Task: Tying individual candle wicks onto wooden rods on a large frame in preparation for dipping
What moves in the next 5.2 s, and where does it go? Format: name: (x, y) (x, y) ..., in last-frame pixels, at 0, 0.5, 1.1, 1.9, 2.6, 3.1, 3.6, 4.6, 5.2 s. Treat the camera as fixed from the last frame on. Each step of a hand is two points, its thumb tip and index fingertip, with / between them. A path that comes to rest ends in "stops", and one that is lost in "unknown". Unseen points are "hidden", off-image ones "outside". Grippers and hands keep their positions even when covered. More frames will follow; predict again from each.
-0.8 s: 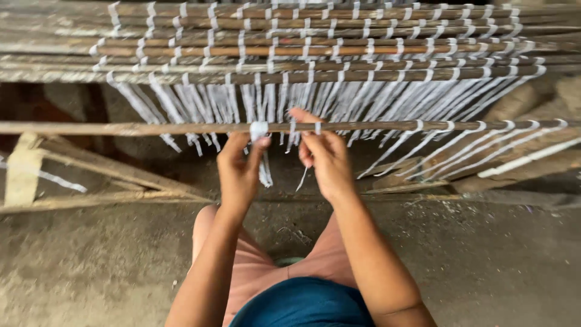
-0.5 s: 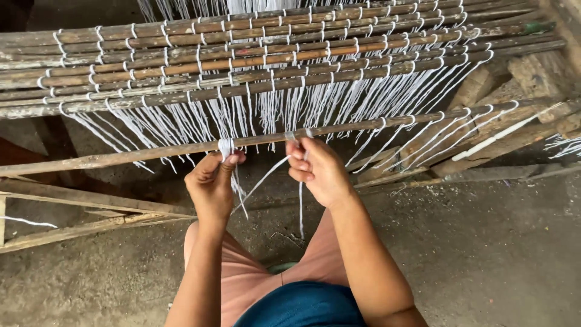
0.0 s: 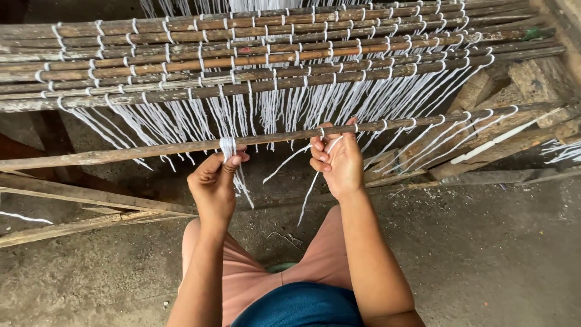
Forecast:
bunch of white wicks: (231, 165) (225, 173) (207, 172) (209, 164) (201, 167) (205, 170) (202, 173) (133, 171) (167, 188)
white cotton wick: (320, 171) (335, 151) stops
white cotton wick: (295, 155) (311, 155) stops
white cotton wick: hidden hidden (235, 164) (255, 171) (262, 187) (282, 159) stops
white cotton wick: hidden hidden hidden (230, 171) (237, 171) (271, 173) (265, 162) stops
white cotton wick: hidden hidden hidden hidden hidden hidden hidden (167, 171) (182, 173)
white cotton wick: hidden hidden hidden hidden hidden hidden hidden (174, 157) (179, 170)
left hand: (240, 154)/(246, 159) (224, 164)/(229, 160) (207, 157)/(213, 157) (227, 158)/(225, 162) (198, 161)/(212, 157) (201, 161)/(209, 161) (198, 167)/(196, 163) (125, 170)/(133, 164) (189, 189)/(188, 189)
right hand: (356, 121)/(321, 138) (270, 246)/(270, 244) (244, 151)/(238, 146) (270, 152)/(266, 144) (272, 140)/(259, 150) (253, 183)/(250, 192) (215, 157)/(213, 161) (207, 150)/(213, 154) (216, 157)/(215, 159)

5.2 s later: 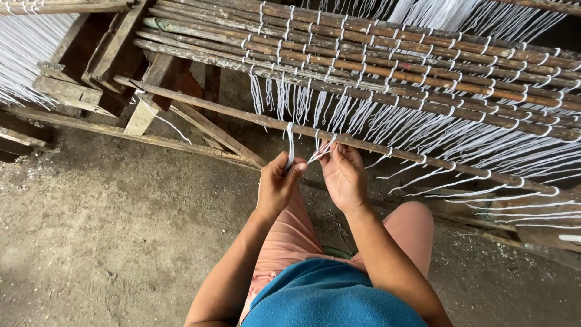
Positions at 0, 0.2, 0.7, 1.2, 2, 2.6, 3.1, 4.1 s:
bunch of white wicks: (290, 156) (295, 157) (273, 148) (278, 146) (276, 148) (245, 130) (245, 141) (224, 129)
white cotton wick: (320, 155) (322, 158) (314, 163) (326, 173) (335, 162) stops
white cotton wick: (316, 151) (317, 154) (288, 141) (311, 176) (314, 154) stops
white cotton wick: hidden hidden hidden hidden hidden (281, 157) (276, 142) (276, 142)
left hand: (307, 164)/(305, 163) (310, 170)/(313, 169) (286, 143)/(291, 144) (277, 150)/(289, 143) (269, 152)/(276, 150) (238, 131)/(245, 131) (240, 143)/(244, 143) (220, 124)/(226, 126)
right hand: (339, 147)/(337, 149) (337, 144)/(335, 145) (321, 140)/(324, 129) (342, 144)/(319, 152) (289, 193)/(293, 206) (296, 156)/(285, 155) (275, 186)/(276, 186) (274, 140)/(267, 143)

